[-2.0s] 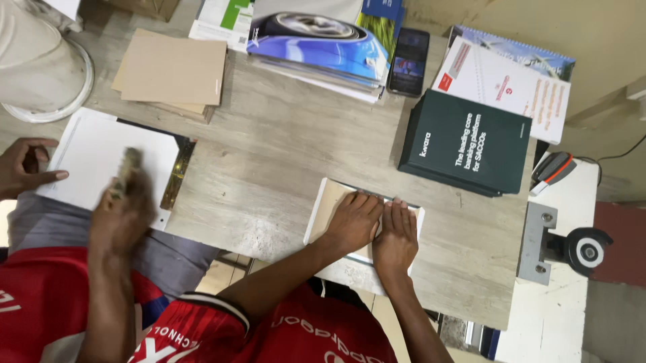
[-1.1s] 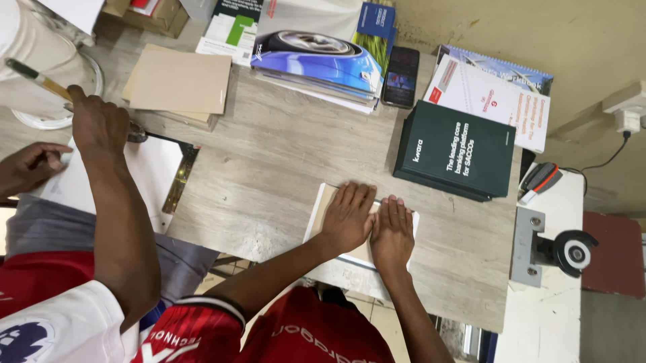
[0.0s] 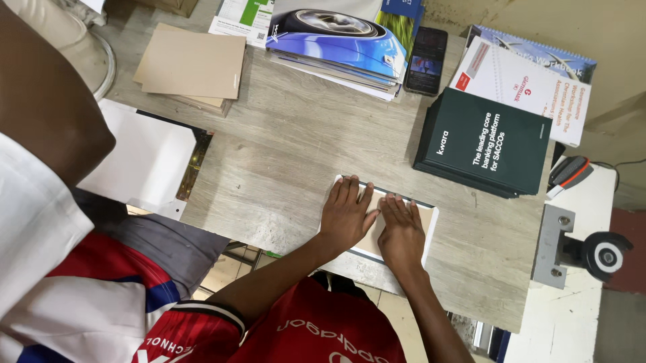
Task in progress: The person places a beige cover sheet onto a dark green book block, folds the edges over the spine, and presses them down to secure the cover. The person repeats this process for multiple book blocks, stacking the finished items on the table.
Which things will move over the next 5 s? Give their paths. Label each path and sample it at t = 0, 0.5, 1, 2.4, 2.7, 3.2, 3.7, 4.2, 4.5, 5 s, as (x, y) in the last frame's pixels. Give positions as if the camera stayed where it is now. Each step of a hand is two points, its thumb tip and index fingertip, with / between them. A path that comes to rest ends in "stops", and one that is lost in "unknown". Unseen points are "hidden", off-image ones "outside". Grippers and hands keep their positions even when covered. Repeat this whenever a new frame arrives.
left hand: (379, 212)/(371, 186) (379, 210)/(378, 189) (377, 212)/(375, 192) (395, 233)/(379, 218) (396, 210)/(365, 215) (368, 167)/(355, 188) (348, 171)/(338, 196) (375, 188)/(362, 143) (417, 207)/(404, 212) (406, 207)/(421, 202)
right hand: (390, 220)/(382, 200) (394, 212)/(382, 196) (412, 221)/(416, 197) (405, 288)/(395, 282) (457, 255)/(442, 260) (468, 214)/(460, 231) (497, 197)/(463, 179) (445, 199)/(450, 224) (427, 211)/(423, 219) (422, 212)/(419, 219)

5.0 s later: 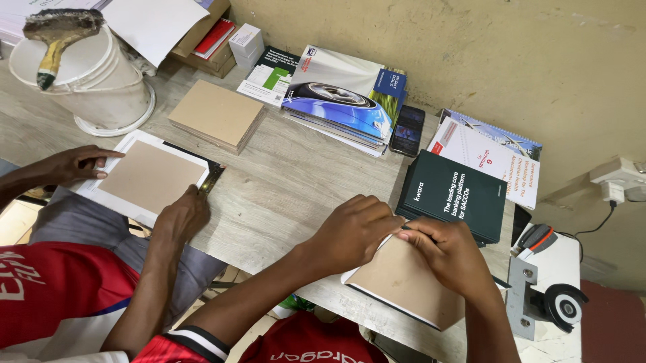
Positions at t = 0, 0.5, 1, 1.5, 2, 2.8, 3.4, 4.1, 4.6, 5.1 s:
left hand: (389, 227)/(400, 224) (394, 228)/(389, 236) (392, 235)/(390, 240) (393, 235)/(391, 240) (394, 240)/(401, 213) (327, 221)/(308, 240) (332, 223)/(328, 230) (322, 218)/(321, 235) (319, 214)/(319, 236) (310, 204)/(314, 230)
right hand: (402, 234)/(399, 242) (396, 235)/(391, 243) (399, 242)/(388, 252) (400, 244)/(388, 247) (409, 242)/(404, 238) (392, 243)/(390, 244) (335, 220)/(336, 223) (317, 214)/(326, 221) (321, 227)/(319, 222) (338, 230)/(329, 204)

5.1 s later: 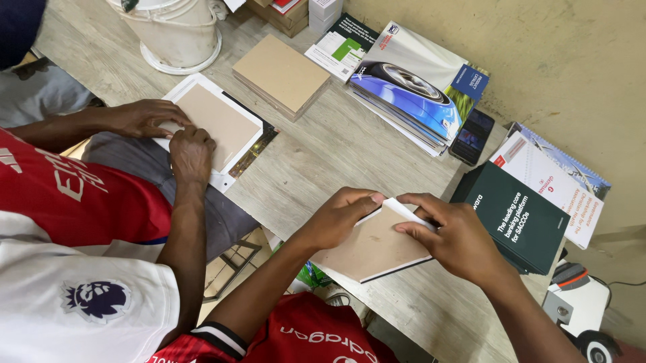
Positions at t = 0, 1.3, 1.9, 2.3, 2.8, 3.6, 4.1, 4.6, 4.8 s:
left hand: (380, 195)/(379, 222) (389, 214)/(396, 223) (388, 220)/(393, 223) (385, 219)/(384, 232) (382, 215)/(379, 228) (369, 192)/(369, 206) (373, 194)/(372, 211) (358, 181)/(340, 197) (357, 188)/(367, 193)
right hand: (401, 228)/(397, 199) (401, 217)/(399, 212) (402, 218)/(403, 220) (392, 213)/(401, 224) (394, 219)/(386, 213) (390, 237)/(397, 188) (405, 230)/(400, 208) (460, 232)/(441, 232) (440, 243)/(433, 239)

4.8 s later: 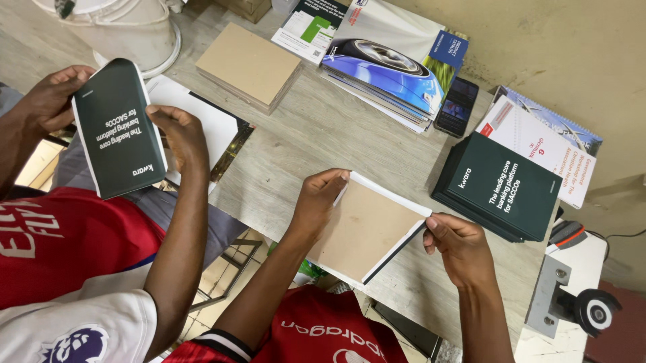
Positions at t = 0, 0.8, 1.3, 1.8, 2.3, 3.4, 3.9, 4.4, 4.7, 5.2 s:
left hand: (341, 177)/(352, 180) (351, 184)/(353, 183) (350, 190)/(356, 194) (353, 200)/(356, 194) (367, 215)/(371, 207) (371, 224)/(378, 213) (370, 224)/(383, 212) (380, 236)/(389, 220) (378, 235)/(390, 218) (385, 243)/(370, 204)
right hand: (432, 223)/(424, 219) (415, 214)/(412, 209) (411, 218)/(409, 214) (411, 215)/(409, 212) (394, 226)/(402, 218) (373, 225)/(386, 210) (377, 235)/(398, 222) (385, 236)/(397, 224) (389, 237)/(400, 218) (395, 236)/(405, 221)

